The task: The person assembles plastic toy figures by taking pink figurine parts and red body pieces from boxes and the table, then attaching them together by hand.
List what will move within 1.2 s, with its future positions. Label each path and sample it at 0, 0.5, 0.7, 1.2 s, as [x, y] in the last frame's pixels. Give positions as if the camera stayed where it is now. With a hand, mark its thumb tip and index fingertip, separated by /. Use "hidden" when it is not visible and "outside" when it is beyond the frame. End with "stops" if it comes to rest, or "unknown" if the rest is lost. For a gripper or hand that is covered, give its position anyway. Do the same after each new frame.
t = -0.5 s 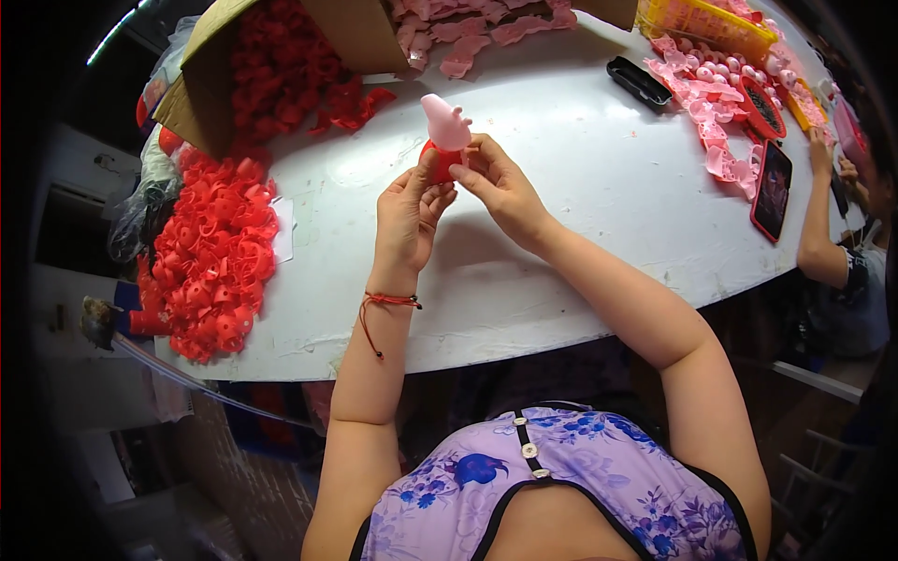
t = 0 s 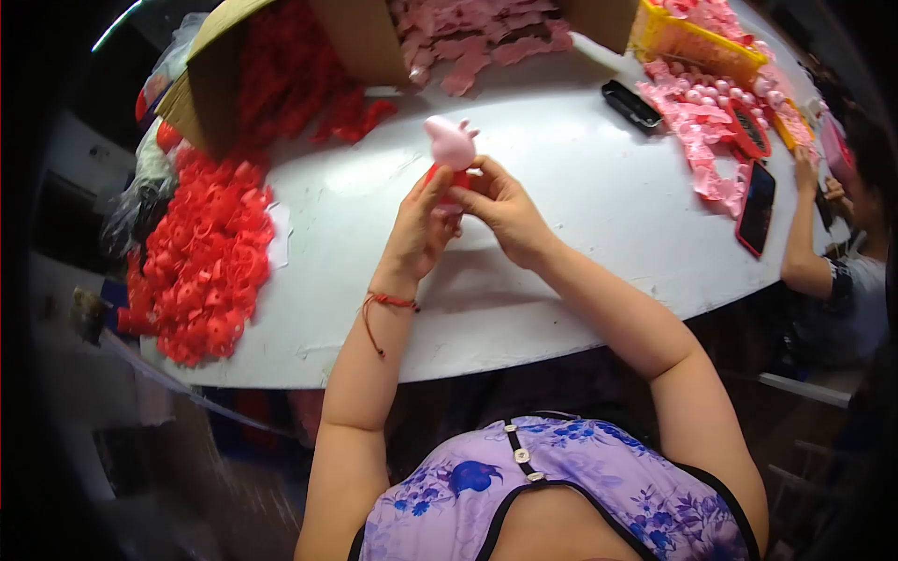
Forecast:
pink pig toy figure with red body: [450, 158] outside outside hidden
left hand: [430, 167]/[456, 170] [463, 195]/[470, 189] [463, 199]/[469, 190] [469, 201]/[471, 187]
right hand: [455, 189]/[450, 170] outside outside [631, 215]/[626, 197]

